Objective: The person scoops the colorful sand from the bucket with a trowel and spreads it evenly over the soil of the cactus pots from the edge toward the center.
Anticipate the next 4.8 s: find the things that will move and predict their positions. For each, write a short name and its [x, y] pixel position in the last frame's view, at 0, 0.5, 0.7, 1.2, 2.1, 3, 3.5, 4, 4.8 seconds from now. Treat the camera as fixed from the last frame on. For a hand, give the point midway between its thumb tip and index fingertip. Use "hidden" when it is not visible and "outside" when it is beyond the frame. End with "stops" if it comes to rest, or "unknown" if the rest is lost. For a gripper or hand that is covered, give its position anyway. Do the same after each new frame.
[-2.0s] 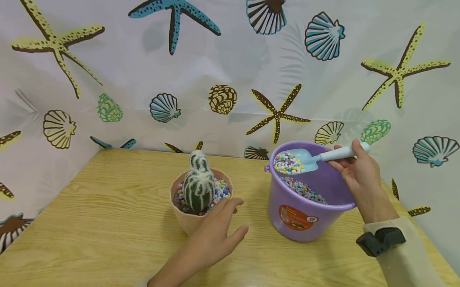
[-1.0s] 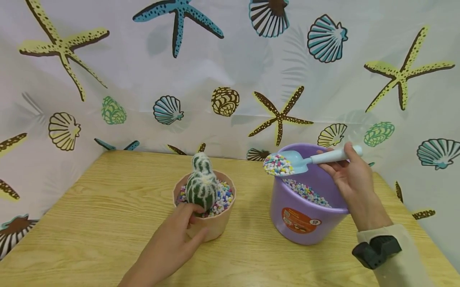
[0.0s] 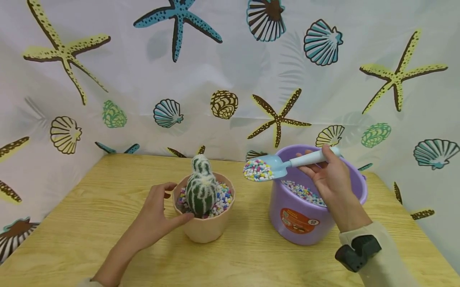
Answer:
light blue plastic trowel: [287, 164] [282, 164] [281, 164] [281, 164] [279, 166] [273, 168] [269, 167] [266, 169] [259, 172]
left hand: [178, 193] [179, 190] [180, 191] [185, 190] [190, 189] stops
right hand: [303, 145] [297, 145] [296, 145] [296, 145] [294, 145] [287, 146] [279, 144] [274, 145] [264, 143]

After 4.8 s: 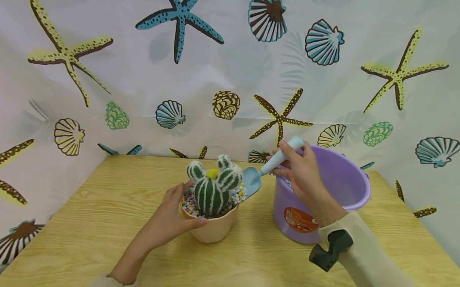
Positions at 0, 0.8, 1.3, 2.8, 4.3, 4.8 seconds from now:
light blue plastic trowel: [262, 171] [258, 168] [261, 170] [282, 168] [325, 153] [334, 161]
left hand: [192, 192] [191, 191] [191, 191] [188, 194] [221, 212] [241, 204]
right hand: [266, 143] [257, 139] [260, 141] [286, 139] [332, 125] [332, 132]

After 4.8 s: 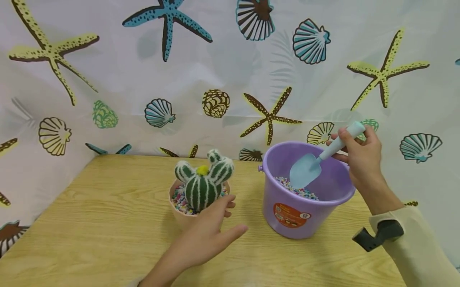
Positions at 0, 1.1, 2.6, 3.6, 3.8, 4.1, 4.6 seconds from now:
light blue plastic trowel: [321, 158] [317, 165] [317, 167] [298, 164] [297, 165] [302, 171] [308, 170]
left hand: [229, 201] [250, 178] [262, 171] stops
right hand: [318, 129] [298, 143] [299, 147] [289, 141] [293, 141] [297, 141] [309, 143]

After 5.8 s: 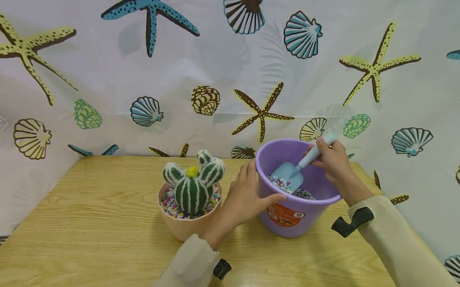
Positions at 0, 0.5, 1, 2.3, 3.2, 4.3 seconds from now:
light blue plastic trowel: [299, 167] [298, 169] [300, 166] [305, 157] [301, 160] [292, 166]
left hand: [255, 171] [255, 172] [255, 172] [245, 173] [237, 183] [217, 202]
right hand: [297, 140] [294, 141] [304, 141] [311, 136] [313, 141] [307, 146]

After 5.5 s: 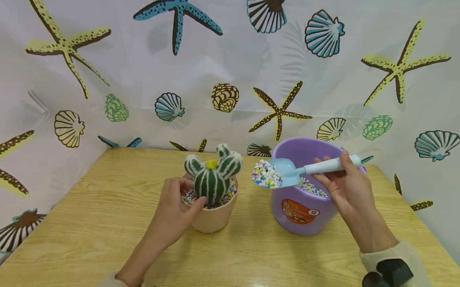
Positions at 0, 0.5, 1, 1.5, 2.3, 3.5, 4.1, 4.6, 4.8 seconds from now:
light blue plastic trowel: [301, 171] [296, 173] [294, 172] [291, 171] [284, 170] [271, 164] [268, 165] [258, 168] [255, 167]
right hand: [320, 149] [316, 151] [314, 150] [310, 149] [301, 148] [285, 141] [277, 141] [263, 141] [257, 140]

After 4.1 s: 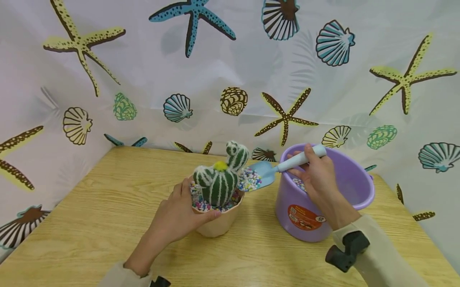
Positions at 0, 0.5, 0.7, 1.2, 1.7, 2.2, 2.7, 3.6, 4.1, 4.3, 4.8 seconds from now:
light blue plastic trowel: [277, 169] [267, 172] [264, 171] [270, 164] [262, 169] [266, 165] [289, 160] [337, 161] [345, 176] stops
right hand: [287, 146] [273, 145] [268, 144] [271, 136] [263, 141] [268, 139] [294, 136] [346, 139] [347, 151] [344, 152] [342, 150]

